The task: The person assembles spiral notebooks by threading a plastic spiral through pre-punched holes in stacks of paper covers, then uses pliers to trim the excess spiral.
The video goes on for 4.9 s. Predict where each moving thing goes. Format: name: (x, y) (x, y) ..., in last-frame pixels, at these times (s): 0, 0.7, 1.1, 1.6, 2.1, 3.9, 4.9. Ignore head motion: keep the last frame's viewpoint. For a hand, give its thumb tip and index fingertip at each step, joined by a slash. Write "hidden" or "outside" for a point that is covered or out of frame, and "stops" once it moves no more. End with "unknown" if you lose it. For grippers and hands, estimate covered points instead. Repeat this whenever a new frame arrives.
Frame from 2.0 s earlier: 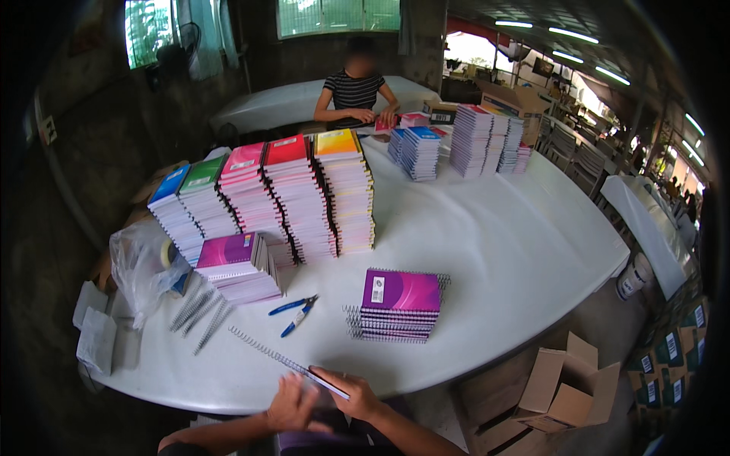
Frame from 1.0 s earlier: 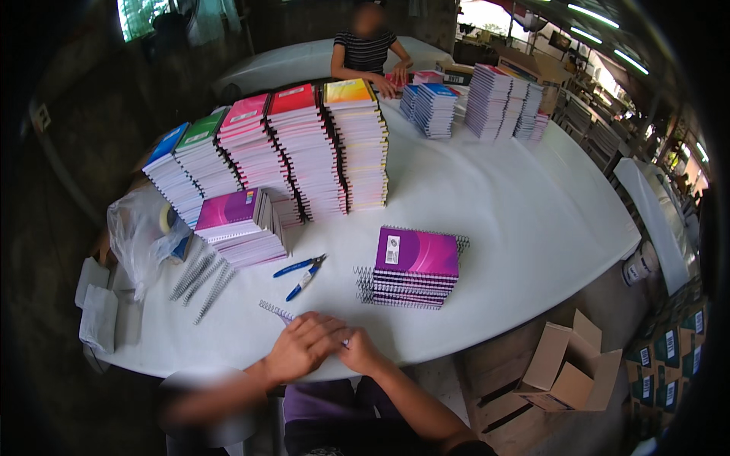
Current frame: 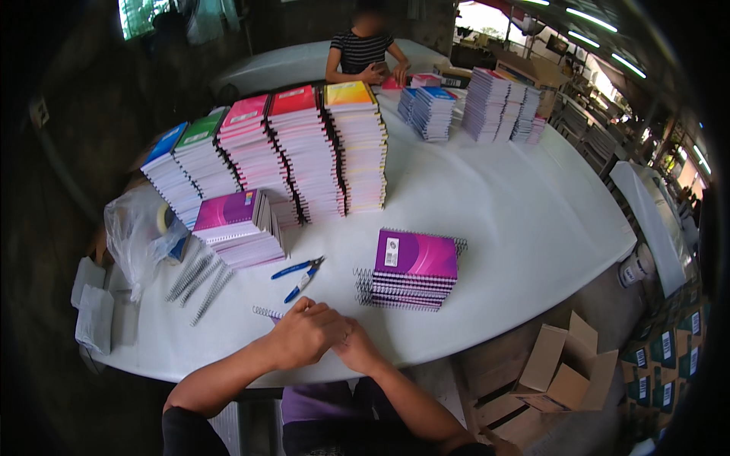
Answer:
purple notebook: (281, 323) (391, 207) (418, 248) stops
purple notebook: (226, 211) (226, 211) (226, 211) (226, 211) (318, 329) (340, 318) (338, 321)
spiral binding coil: (267, 312) (409, 175) (431, 231) (424, 231) stops
left hand: (337, 342)/(340, 333) (393, 257)/(384, 226) (392, 256)/(381, 243) (239, 232)/(241, 205) (272, 331)/(270, 303) (283, 307)/(288, 329) (296, 307)/(295, 297)
right hand: (324, 338)/(320, 330) (464, 279)/(478, 254) (458, 260)/(458, 244) (454, 315)/(468, 293) (325, 345)/(315, 328) (348, 323)/(340, 307) (345, 328)/(338, 310)

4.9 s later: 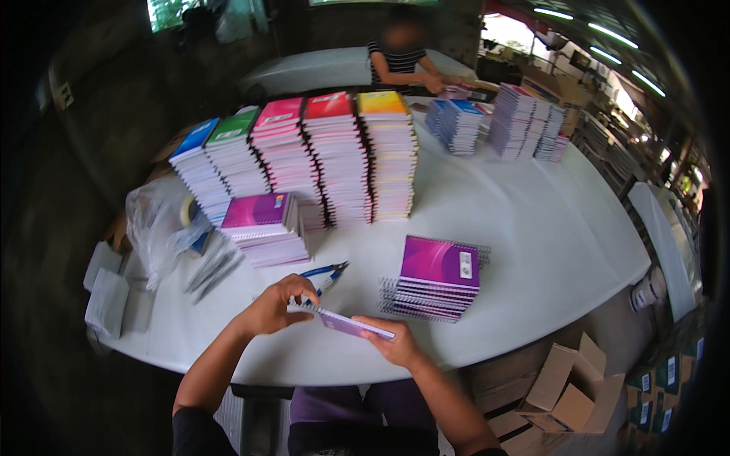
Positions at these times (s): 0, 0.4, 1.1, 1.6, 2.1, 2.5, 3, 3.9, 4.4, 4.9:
purple notebook: (354, 327) (342, 330) (337, 334) (323, 357) (308, 360) (304, 362) (318, 344) (349, 346) (340, 347) (442, 248)
spiral binding coil: (303, 308) (307, 314) (308, 324) (265, 325) (264, 337) (258, 335) (293, 324) (280, 316) (270, 328) (441, 275)
left hand: (315, 311)/(314, 301) (308, 329)/(309, 313) (302, 336)/(308, 320) (309, 371)/(293, 341) (289, 366)/(260, 332) (301, 378)/(279, 335) (322, 369)/(307, 332) (344, 348)/(349, 338) (338, 353)/(345, 341) (400, 278)/(409, 258)
right hand: (361, 335)/(356, 317) (352, 336)/(342, 318) (349, 341)/(335, 325) (332, 365)/(314, 343) (328, 374)/(301, 347) (318, 368)/(299, 347) (316, 359)/(302, 334) (329, 349)/(327, 334) (328, 350)/(323, 342) (474, 288)/(473, 274)

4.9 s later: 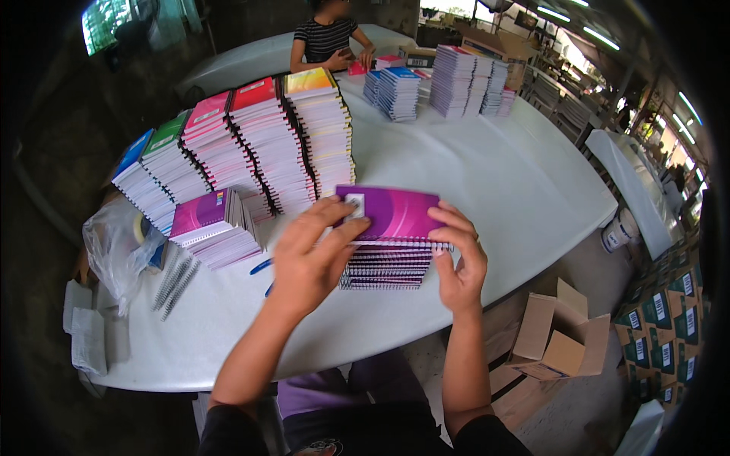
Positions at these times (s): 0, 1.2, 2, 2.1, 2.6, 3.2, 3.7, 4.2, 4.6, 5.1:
purple notebook: (390, 214) (393, 229) stops
purple notebook: (200, 213) (294, 304) (321, 313) (319, 313) (322, 305) (321, 303) (320, 307) (320, 310) stops
spiral binding coil: hidden hidden hidden hidden (170, 282) (271, 298) (246, 331) (258, 306) stops
left hand: (351, 251)/(357, 229) (258, 316)/(255, 297) (250, 306)/(245, 291) (203, 284)/(191, 273) (182, 273)/(180, 269) (275, 299)/(274, 306) (272, 288)/(268, 316) (274, 309)/(279, 294) (269, 310)/(275, 295) (273, 312)/(277, 304)
right hand: (431, 251)/(427, 237) (297, 340)/(291, 318) (329, 318)/(323, 306) (328, 317)/(323, 306) (330, 313)/(320, 297) (330, 309)/(321, 293) (329, 313)/(319, 299) (326, 316)/(316, 300) (327, 317)/(316, 305) (326, 320)/(316, 307)

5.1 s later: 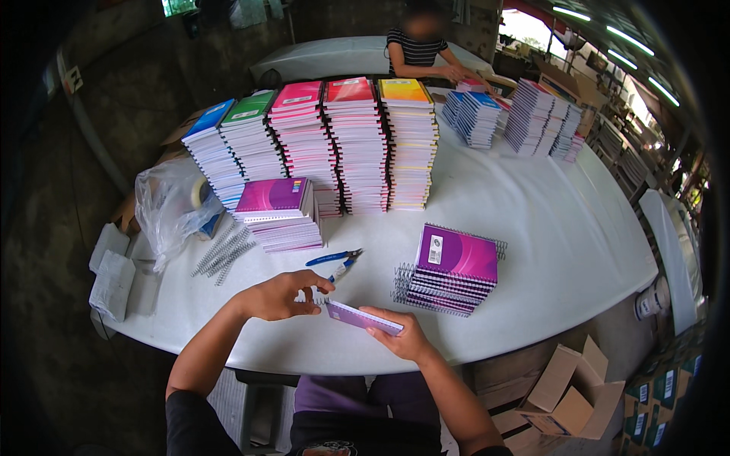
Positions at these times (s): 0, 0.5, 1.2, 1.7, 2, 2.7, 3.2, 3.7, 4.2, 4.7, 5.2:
purple notebook: (363, 319) (360, 317) (356, 322) (344, 357) (338, 366) (345, 360) (358, 344) (362, 337) (346, 338) stops
spiral binding coil: (308, 299) (322, 301) (329, 313) (307, 341) (295, 346) (285, 313) (296, 315) (296, 312) (306, 335) (304, 334) (288, 331)
left hand: (322, 308)/(327, 301) (322, 311)/(318, 300) (314, 319)/(314, 309) (326, 356)/(277, 306) (326, 379)/(287, 332) (352, 397)/(334, 338) (354, 364)/(353, 330) (356, 339)/(365, 324) (355, 346)/(353, 340) (354, 345)/(354, 341) (354, 347)/(347, 341)
right hand: (370, 327)/(363, 312) (367, 326)/(361, 308) (358, 327)/(346, 310) (349, 360)/(335, 343) (343, 367)/(327, 351) (342, 364)/(329, 345) (346, 348)/(338, 329) (340, 337)/(339, 329) (331, 336)/(333, 332) (328, 340)/(331, 334) (335, 344)/(330, 333)

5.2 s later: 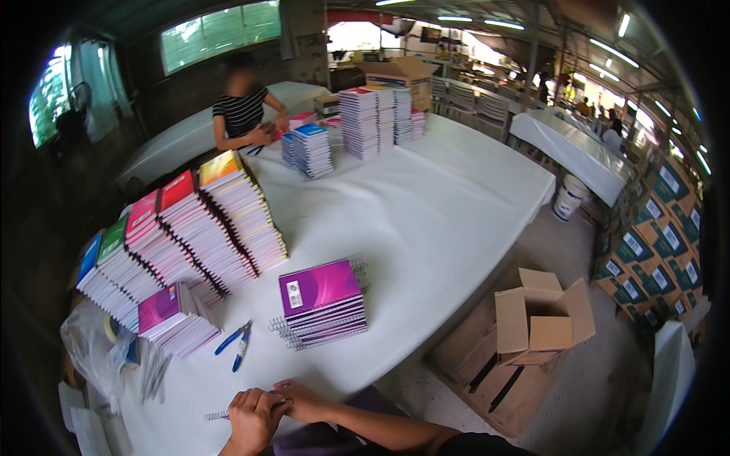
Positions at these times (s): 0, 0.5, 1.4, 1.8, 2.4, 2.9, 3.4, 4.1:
purple notebook: (279, 402) (302, 382) (317, 282) stops
purple notebook: (159, 309) (159, 309) (159, 309) (159, 309) (264, 379) (279, 385) (276, 382) (286, 378)
spiral binding coil: (219, 415) (285, 373) (320, 261) stops
left hand: (286, 404)/(276, 403) (281, 396)/(260, 374) (281, 289)/(283, 297) (208, 318)/(193, 292) (230, 398)/(234, 384) (270, 395)/(259, 381) (166, 373)/(158, 373) (170, 375)/(165, 376)
right hand: (278, 409)/(269, 402) (330, 364)/(327, 347) (353, 280)/(353, 270) (380, 301)/(382, 291) (279, 393)/(263, 387) (289, 389)/(273, 379) (286, 384)/(273, 374) (290, 381)/(280, 371)

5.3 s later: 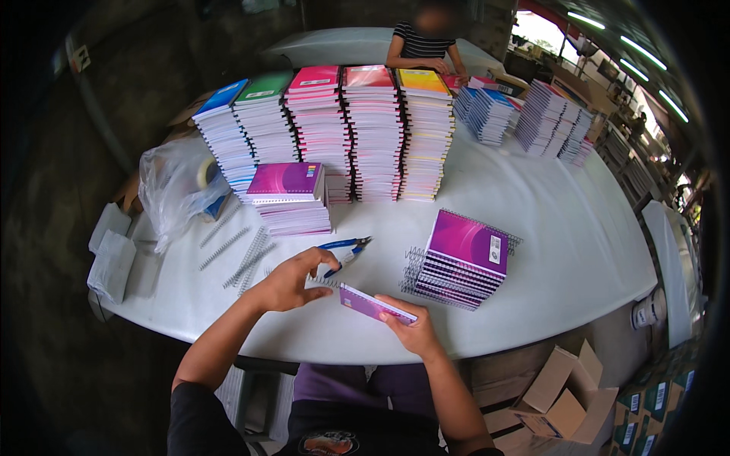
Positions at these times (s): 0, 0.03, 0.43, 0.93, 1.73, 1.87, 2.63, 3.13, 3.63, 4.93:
purple notebook: (375, 307) (373, 307) (375, 310) (364, 327) (335, 346) (346, 341) (364, 325) (372, 321) (371, 321) (464, 241)
spiral binding coil: (313, 279) (312, 280) (337, 290) (318, 288) (300, 315) (321, 314) (314, 295) (306, 294) (312, 293) (454, 261)
left hand: (333, 281)/(330, 276) (333, 285)/(331, 279) (330, 300)/(335, 284) (337, 355)/(325, 307) (328, 341)/(300, 289) (340, 355)/(316, 304) (372, 334)/(382, 317) (372, 328)/(384, 314) (382, 330)/(390, 318) (418, 230)/(418, 228)
right hand: (382, 315)/(379, 298) (381, 315)/(378, 298) (379, 317)/(374, 298) (366, 335)/(359, 312) (354, 355)/(333, 330) (358, 353)/(340, 325) (360, 327)/(358, 314) (361, 324)/(360, 313) (363, 324)/(362, 315) (497, 264)/(511, 245)

